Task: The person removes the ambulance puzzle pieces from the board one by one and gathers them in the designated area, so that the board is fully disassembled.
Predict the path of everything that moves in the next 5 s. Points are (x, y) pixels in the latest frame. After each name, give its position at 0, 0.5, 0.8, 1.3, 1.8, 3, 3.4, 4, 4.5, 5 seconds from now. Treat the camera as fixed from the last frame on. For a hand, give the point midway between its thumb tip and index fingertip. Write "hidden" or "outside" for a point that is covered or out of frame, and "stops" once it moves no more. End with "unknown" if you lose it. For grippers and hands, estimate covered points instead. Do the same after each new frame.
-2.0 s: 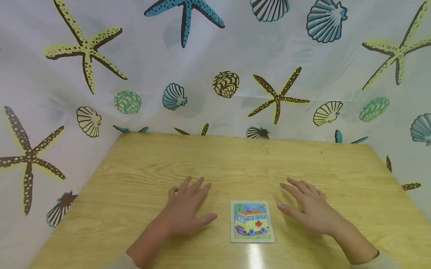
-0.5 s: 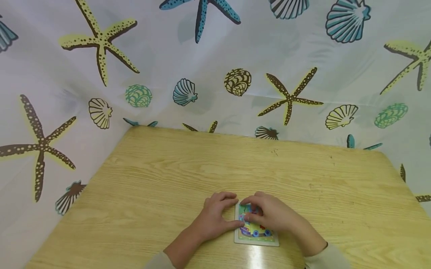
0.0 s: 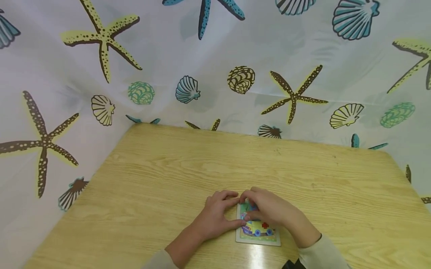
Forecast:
green and blue corner puzzle piece: (246, 208) (247, 207) (252, 204) (281, 203) (280, 205) hidden (285, 207) stops
blue puzzle piece with ambulance roof and siren: (259, 208) (259, 208) (259, 208) (259, 208) (259, 208) (255, 207) (257, 205) (256, 205) (260, 205) (293, 202)
right hand: (228, 203) (229, 201) (239, 195) (263, 195) (263, 199) (236, 202) (236, 200) (235, 199) (244, 195) (273, 191)

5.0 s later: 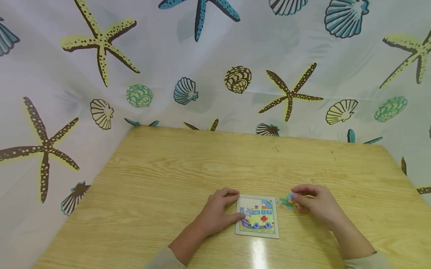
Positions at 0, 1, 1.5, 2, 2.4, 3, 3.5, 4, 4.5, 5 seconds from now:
blue puzzle piece with ambulance roof and siren: (292, 198) (298, 201) (301, 204) stops
blue and orange corner puzzle piece: (267, 204) (267, 204) (266, 205) (264, 204) (273, 202) (304, 199) (321, 205) stops
right hand: (273, 188) (264, 193) (247, 203) (247, 204) (255, 193) (284, 190) (299, 193) (296, 194) (267, 198) (239, 204)

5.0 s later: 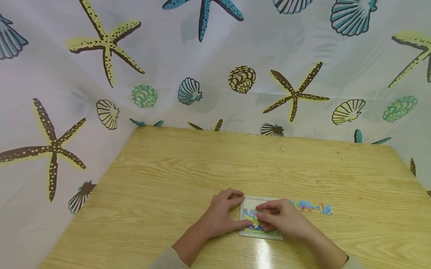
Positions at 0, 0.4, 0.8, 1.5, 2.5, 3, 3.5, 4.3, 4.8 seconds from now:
puzzle piece with ambulance windshield: (249, 214) (249, 214) (249, 215) (271, 210) (287, 216) hidden hidden hidden hidden
yellow puzzle piece with ambulance side window: (260, 215) (260, 215) (260, 215) (260, 215) (260, 215) (260, 215) (258, 214) (263, 214) (285, 216)
right hand: (243, 204) (236, 207) (236, 206) (256, 203) (270, 208) (260, 202) (243, 204) (249, 202) (270, 203)

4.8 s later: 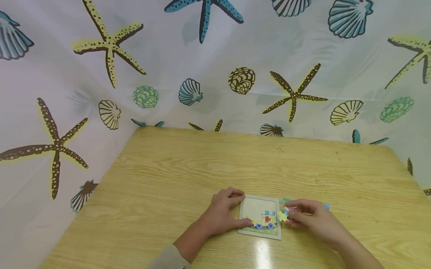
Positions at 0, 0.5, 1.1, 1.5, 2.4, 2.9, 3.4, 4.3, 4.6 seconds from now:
yellow puzzle piece with ambulance side window: (285, 215) (308, 218) (304, 216) (302, 215) hidden hidden hidden (306, 217) (306, 217)
puzzle piece with red cross: (270, 216) (270, 216) (270, 216) (270, 216) (271, 216) (271, 216) (275, 215) (323, 218) (329, 218)
right hand: (269, 202) (289, 205) (287, 207) (283, 205) (251, 210) (253, 209) (256, 204) (299, 205) (303, 206)

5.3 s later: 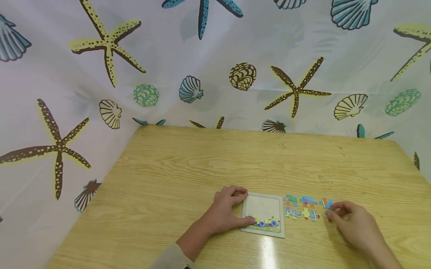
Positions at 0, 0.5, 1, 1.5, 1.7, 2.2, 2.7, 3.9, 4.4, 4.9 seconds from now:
corner puzzle piece with purple bumper: (252, 221) (252, 221) (252, 221) (252, 221) (251, 221) (252, 220) (253, 219) (259, 219) (282, 225) (291, 228)
right hand: (302, 201) (256, 208) (240, 209) (236, 212) (236, 213) (236, 212) (235, 209) (243, 208) (266, 214) (272, 215)

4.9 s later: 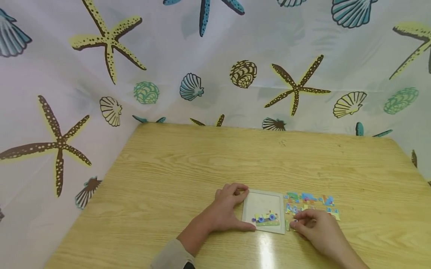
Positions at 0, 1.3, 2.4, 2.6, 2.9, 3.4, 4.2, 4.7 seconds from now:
edge puzzle piece with blue front wheel: (261, 220) (259, 221) (262, 219) (268, 221) (290, 220) (310, 224) (311, 225) hidden
right hand: (273, 212) (245, 211) (248, 210) (254, 211) (272, 210) (288, 214) (290, 214) (281, 210)

